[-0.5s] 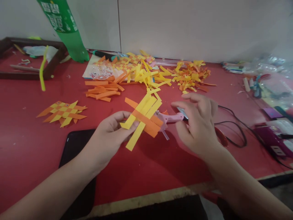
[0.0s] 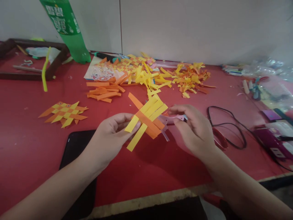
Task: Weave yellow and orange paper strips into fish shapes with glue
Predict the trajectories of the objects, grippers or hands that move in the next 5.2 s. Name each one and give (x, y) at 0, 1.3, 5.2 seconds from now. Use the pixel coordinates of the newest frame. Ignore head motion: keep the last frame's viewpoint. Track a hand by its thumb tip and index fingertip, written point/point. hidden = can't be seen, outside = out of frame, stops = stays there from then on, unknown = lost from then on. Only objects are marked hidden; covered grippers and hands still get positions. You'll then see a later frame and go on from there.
yellow and orange paper strip weave: (146, 119) (159, 140) (135, 110)
left hand: (143, 122)/(141, 124) (157, 145)/(146, 152) (131, 113)/(129, 111)
right hand: (176, 119)/(168, 113) (156, 144)/(152, 148) unknown

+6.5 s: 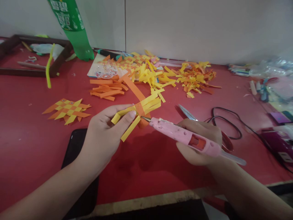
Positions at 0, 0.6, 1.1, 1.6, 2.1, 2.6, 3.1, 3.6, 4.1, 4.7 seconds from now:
yellow and orange paper strip weave: (140, 110) (132, 103) (150, 126) (153, 130) (154, 129) (156, 127) (156, 127) (155, 127) (154, 128) (152, 129)
pink hot glue gun: (184, 137) (162, 127) (165, 136) stops
left hand: (135, 112)/(134, 110) (130, 108)/(123, 104) (152, 134)/(148, 122) (153, 138)/(146, 130) (153, 137)/(146, 125) (155, 137)/(144, 123) (158, 135)/(146, 118) (158, 136)/(145, 114) (155, 137)/(148, 117) (155, 139)/(146, 124)
right hand: (180, 134)/(180, 139) (174, 131)/(167, 123) (160, 144)/(166, 145) (160, 149)/(163, 148) (166, 136)/(170, 139) (169, 130)/(175, 131) (170, 133)/(178, 136) (168, 132)/(184, 135) (165, 134)/(181, 124) (163, 137)/(170, 120)

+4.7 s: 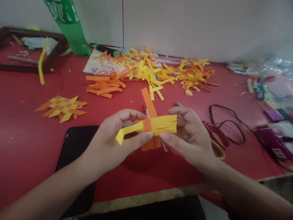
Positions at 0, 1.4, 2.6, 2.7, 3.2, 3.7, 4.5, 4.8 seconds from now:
yellow and orange paper strip weave: (151, 126) (156, 130) (157, 136) (157, 136) (155, 136) (154, 130) (150, 126) (151, 127)
left hand: (153, 136)/(145, 122) (154, 132)/(155, 131) (158, 135)/(156, 137) (157, 134)/(155, 137) (154, 133)/(151, 137) (155, 133)/(150, 131) (149, 126)/(145, 108) (150, 132)/(151, 115)
right hand: (161, 134)/(168, 117) (164, 136)/(171, 133) (167, 131)/(174, 134) (166, 132)/(174, 135) (166, 133)/(177, 135) (165, 126)/(172, 125) (157, 132)/(165, 117) (159, 135)/(169, 125)

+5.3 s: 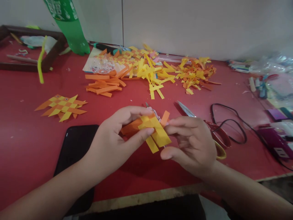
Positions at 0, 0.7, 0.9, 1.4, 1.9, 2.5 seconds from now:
yellow and orange paper strip weave: (150, 128) (153, 129) (153, 131) (153, 133) (153, 133) (142, 115)
left hand: (152, 129)/(149, 115) (153, 131)/(148, 116) (156, 131)/(148, 119) (154, 132)/(151, 121) (155, 132)/(153, 122) (139, 114)/(135, 111)
right hand: (157, 149)/(163, 136) (162, 132)/(166, 130) (164, 130)/(167, 127) (162, 131)/(165, 129) (164, 130)/(165, 129) (176, 123)/(167, 110)

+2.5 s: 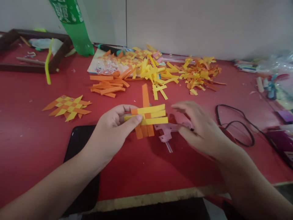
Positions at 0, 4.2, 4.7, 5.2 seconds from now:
yellow and orange paper strip weave: (146, 116) (141, 108) stops
left hand: (143, 114)/(139, 112) (139, 109)/(140, 105) (137, 107)/(139, 101) (137, 108)/(139, 102)

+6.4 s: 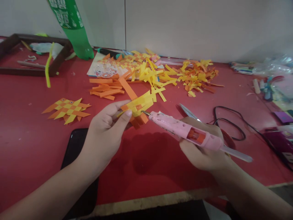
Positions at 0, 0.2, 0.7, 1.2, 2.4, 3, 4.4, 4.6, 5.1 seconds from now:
yellow and orange paper strip weave: (137, 108) (137, 108) (137, 109) (138, 110) (158, 150) (155, 143) (157, 142) (156, 137) (159, 130)
pink hot glue gun: (185, 130) (185, 131) (185, 131) hidden (166, 119) stops
left hand: (132, 109)/(134, 103) (132, 109)/(134, 104) (133, 110)/(133, 105) (133, 110)/(134, 107) (157, 143)/(159, 147) (154, 132)/(154, 135) (160, 135)/(157, 134) (157, 132)/(152, 131) (154, 128)/(150, 130)

